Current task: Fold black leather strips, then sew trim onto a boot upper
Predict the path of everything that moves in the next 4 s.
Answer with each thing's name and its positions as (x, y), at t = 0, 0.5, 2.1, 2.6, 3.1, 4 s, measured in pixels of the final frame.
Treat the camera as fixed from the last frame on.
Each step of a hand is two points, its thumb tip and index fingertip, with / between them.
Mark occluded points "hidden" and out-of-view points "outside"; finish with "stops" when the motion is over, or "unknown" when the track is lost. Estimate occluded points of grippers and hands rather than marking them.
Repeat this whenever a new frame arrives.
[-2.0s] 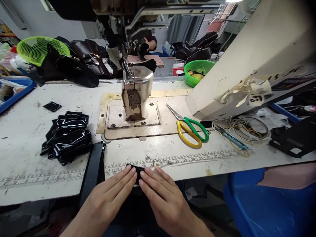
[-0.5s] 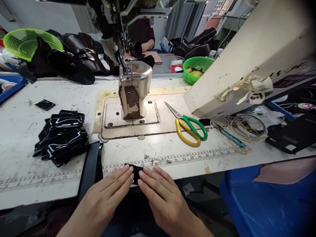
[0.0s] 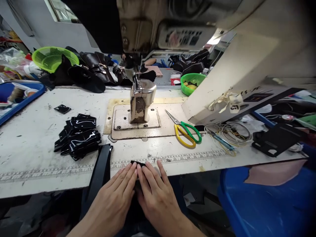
black leather strip: (138, 166) (141, 168) (85, 143) stops
black leather strip: (99, 172) (99, 172) (99, 172) (107, 166) (132, 158) (132, 163)
left hand: (127, 190)/(139, 172) (132, 193)/(141, 171) (97, 165)/(91, 162) (109, 164)/(101, 163) (130, 155)/(131, 153) (134, 156)/(136, 144)
right hand: (142, 186)/(138, 169) (153, 184)/(141, 175) (143, 180)/(131, 176) (146, 185)/(135, 182) (134, 179)/(131, 171) (142, 174)/(134, 173)

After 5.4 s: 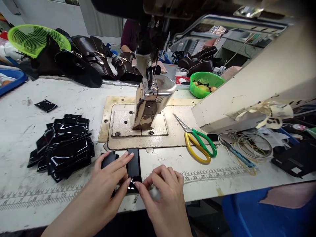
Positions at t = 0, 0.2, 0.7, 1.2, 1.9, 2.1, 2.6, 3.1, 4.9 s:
black leather strip: (134, 172) (134, 172) (133, 171) (133, 173) (140, 194) (142, 196) (152, 195) (151, 193) (63, 147)
left hand: (128, 180)/(127, 185) (128, 179)/(126, 188) (128, 175)/(124, 182) (130, 161)/(133, 158) (133, 190)/(123, 191) (134, 193)/(128, 174) (138, 217)/(153, 200) (136, 220)/(153, 202) (24, 161)/(38, 146)
right hand: (142, 176)/(146, 189) (141, 176)/(146, 189) (142, 186)/(134, 185) (128, 210)/(129, 183) (173, 228)/(153, 215) (174, 225)/(154, 209) (172, 225)/(154, 212) (173, 224)/(154, 211) (160, 220)/(149, 218)

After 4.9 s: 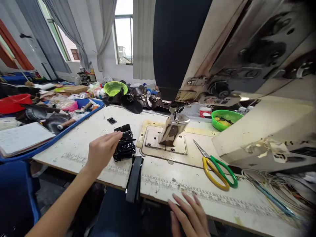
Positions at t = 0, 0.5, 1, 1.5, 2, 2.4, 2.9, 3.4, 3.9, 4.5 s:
black leather strip: (124, 142) (124, 151) stops
black leather strip: (134, 178) (136, 175) (149, 182) (154, 179) (153, 176) (164, 182) (159, 179) (157, 181) (159, 175) (158, 176)
black leather strip: hidden hidden hidden hidden hidden (150, 172) (148, 159) stops
black leather strip: hidden hidden hidden (136, 172) (135, 161) stops
left hand: (120, 141)/(124, 136) (134, 177)/(141, 170) (137, 183)/(140, 182) (138, 184)/(140, 174) (149, 174)/(151, 172) (153, 188)/(158, 173) (159, 183)/(165, 169) (159, 180)/(164, 166) (154, 177)/(161, 166) (155, 176)/(152, 178)
right hand: (175, 212)/(167, 204) (140, 192)/(134, 188) (163, 198)/(156, 190) (162, 197)/(156, 191) (166, 188)/(159, 184) (176, 199)/(168, 189) (165, 195)/(159, 191) (169, 195)/(162, 193) (167, 182)/(167, 190) (169, 176)/(168, 188)

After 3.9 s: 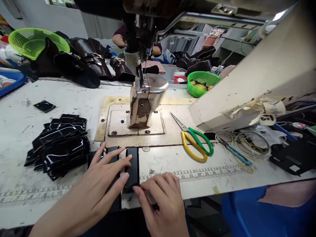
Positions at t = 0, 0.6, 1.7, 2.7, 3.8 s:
black leather strip: (132, 170) (132, 169) (133, 168) (146, 196) (152, 190)
left hand: (122, 182)/(132, 162) (126, 176)/(122, 179) (122, 175)/(128, 172) (128, 216)/(143, 205) (147, 220)/(158, 203)
right hand: (141, 184)/(142, 194) (143, 174)/(143, 189) (137, 200)/(125, 185) (180, 223)/(158, 204) (178, 214)/(159, 202)

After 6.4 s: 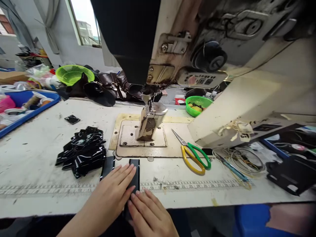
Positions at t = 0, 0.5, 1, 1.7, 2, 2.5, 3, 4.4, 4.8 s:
black leather strip: (133, 183) (136, 185) (137, 176) (137, 177) (136, 177) (137, 176) (137, 176) (146, 205) (150, 199)
left hand: (131, 186)/(137, 171) (136, 182)/(142, 166) (132, 175)/(138, 170) (133, 184)/(141, 165) (134, 185)/(134, 181) (135, 182)/(142, 166) (134, 182)/(137, 179) (123, 224)/(138, 210) (141, 208)/(145, 192)
right hand: (134, 212)/(129, 203) (146, 205)/(138, 201) (145, 185)/(146, 192) (142, 181)/(145, 191) (142, 186)/(145, 192) (141, 184)/(145, 191) (142, 180)/(146, 189) (171, 216)/(158, 203) (169, 214)/(156, 202)

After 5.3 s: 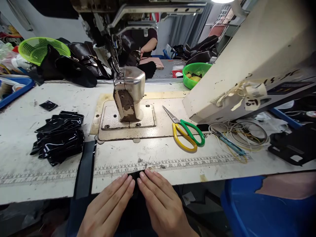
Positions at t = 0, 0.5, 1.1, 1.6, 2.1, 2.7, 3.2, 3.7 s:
black leather strip: (136, 176) (136, 177) (136, 176) (134, 184) (66, 154) (57, 129) (58, 133) (58, 133)
black leather strip: (85, 170) (85, 170) (85, 170) (85, 170) (85, 170) (111, 174) (119, 166) (119, 167)
left hand: (118, 203)/(133, 187) (120, 203)/(135, 185) (119, 202)/(135, 185) (114, 209)/(133, 191) outside/(47, 165) (33, 142)/(41, 124) (117, 163)/(124, 147) (120, 166)/(127, 147)
right hand: (150, 193)/(137, 182) (150, 193)/(138, 182) (149, 197)/(137, 183) (148, 198)/(135, 190) unknown

